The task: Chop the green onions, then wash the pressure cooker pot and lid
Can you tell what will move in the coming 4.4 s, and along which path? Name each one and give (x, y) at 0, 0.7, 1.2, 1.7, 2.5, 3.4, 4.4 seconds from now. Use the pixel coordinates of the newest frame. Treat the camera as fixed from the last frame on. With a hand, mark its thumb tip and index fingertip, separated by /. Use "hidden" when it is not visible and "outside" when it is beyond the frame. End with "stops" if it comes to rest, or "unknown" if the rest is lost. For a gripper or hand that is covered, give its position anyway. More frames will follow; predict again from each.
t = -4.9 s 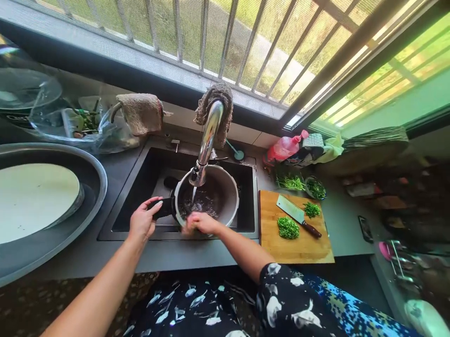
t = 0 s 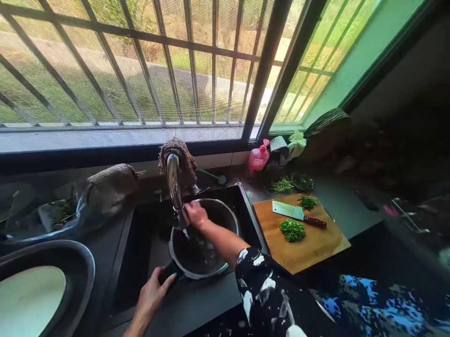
small brown scrubbing pad: hidden hidden (236, 210) (235, 203) (233, 206) (232, 202) (217, 218)
left hand: (175, 272)/(169, 272) (175, 272)/(169, 272) (175, 271)/(168, 272) (176, 270)/(169, 272) (176, 269)/(168, 272) (174, 268)/(167, 271) (160, 281)/(161, 280)
right hand: (192, 212)/(191, 207) (214, 200)/(213, 198) (236, 208)/(233, 205) (235, 206)/(234, 201) (233, 205)/(230, 204) (233, 202)/(234, 202) (219, 222)/(217, 218)

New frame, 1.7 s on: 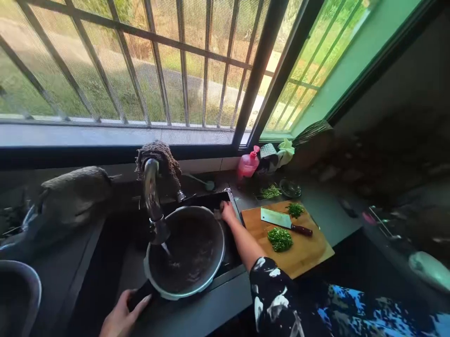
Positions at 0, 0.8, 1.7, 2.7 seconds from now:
small brown scrubbing pad: (221, 208) (219, 211) (219, 207) (202, 225)
left hand: (149, 287)/(141, 290) (150, 287)/(140, 290) (147, 286)/(139, 289) (129, 302)/(130, 301)
right hand: (222, 211)/(221, 206) (219, 210)/(217, 209) (219, 207)/(221, 207) (204, 229)/(201, 225)

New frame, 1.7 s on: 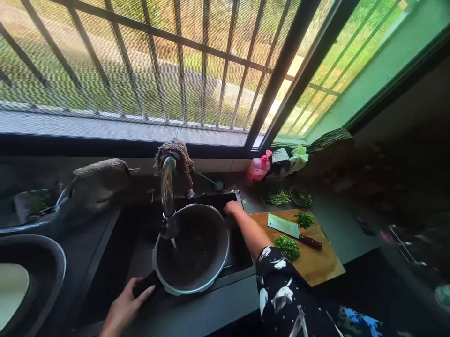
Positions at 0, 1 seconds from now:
small brown scrubbing pad: (226, 210) (208, 226)
left hand: (153, 280)/(145, 281) (135, 293)/(136, 292)
right hand: (226, 209)/(228, 210) (209, 231)/(207, 226)

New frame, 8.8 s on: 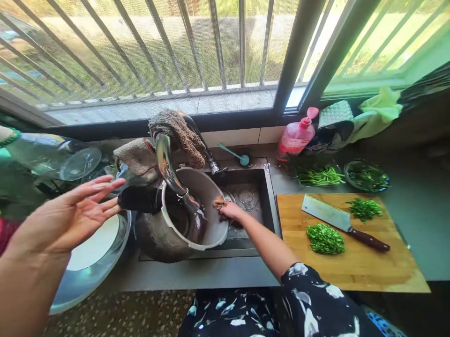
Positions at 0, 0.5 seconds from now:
metal pressure cooker pot with black handle: (183, 215) (207, 214)
small brown scrubbing pad: (219, 203) (235, 200)
right hand: (220, 214)/(219, 211) (241, 208)/(243, 202)

